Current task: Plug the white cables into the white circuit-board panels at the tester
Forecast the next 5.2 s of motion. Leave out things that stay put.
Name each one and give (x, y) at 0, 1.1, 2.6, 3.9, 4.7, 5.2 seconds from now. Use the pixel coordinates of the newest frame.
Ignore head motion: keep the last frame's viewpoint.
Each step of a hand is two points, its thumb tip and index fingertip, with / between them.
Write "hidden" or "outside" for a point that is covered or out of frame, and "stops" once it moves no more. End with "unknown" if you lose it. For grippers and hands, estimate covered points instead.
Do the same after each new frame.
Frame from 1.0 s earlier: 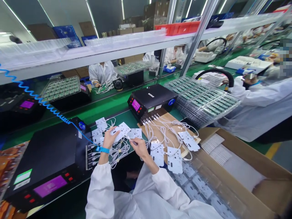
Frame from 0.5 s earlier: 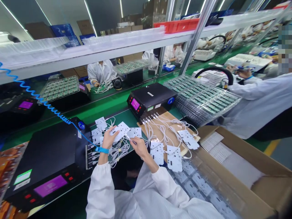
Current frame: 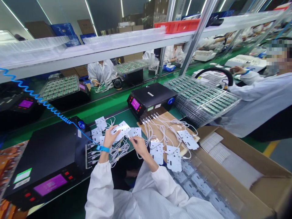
white circuit-board panel: (121, 130) (127, 133) (127, 133) (132, 133) stops
white cable: (130, 138) (134, 154) (131, 155) stops
left hand: (121, 130)/(118, 126) (130, 133)/(129, 130) (127, 131)/(125, 128) (127, 129)/(127, 124) (128, 127)/(129, 125) (111, 133)/(107, 127)
right hand: (130, 138)/(129, 141) (134, 131)/(132, 131) (131, 123)/(131, 120) (140, 164)/(137, 158) (136, 170)/(134, 165) (129, 186)/(131, 192)

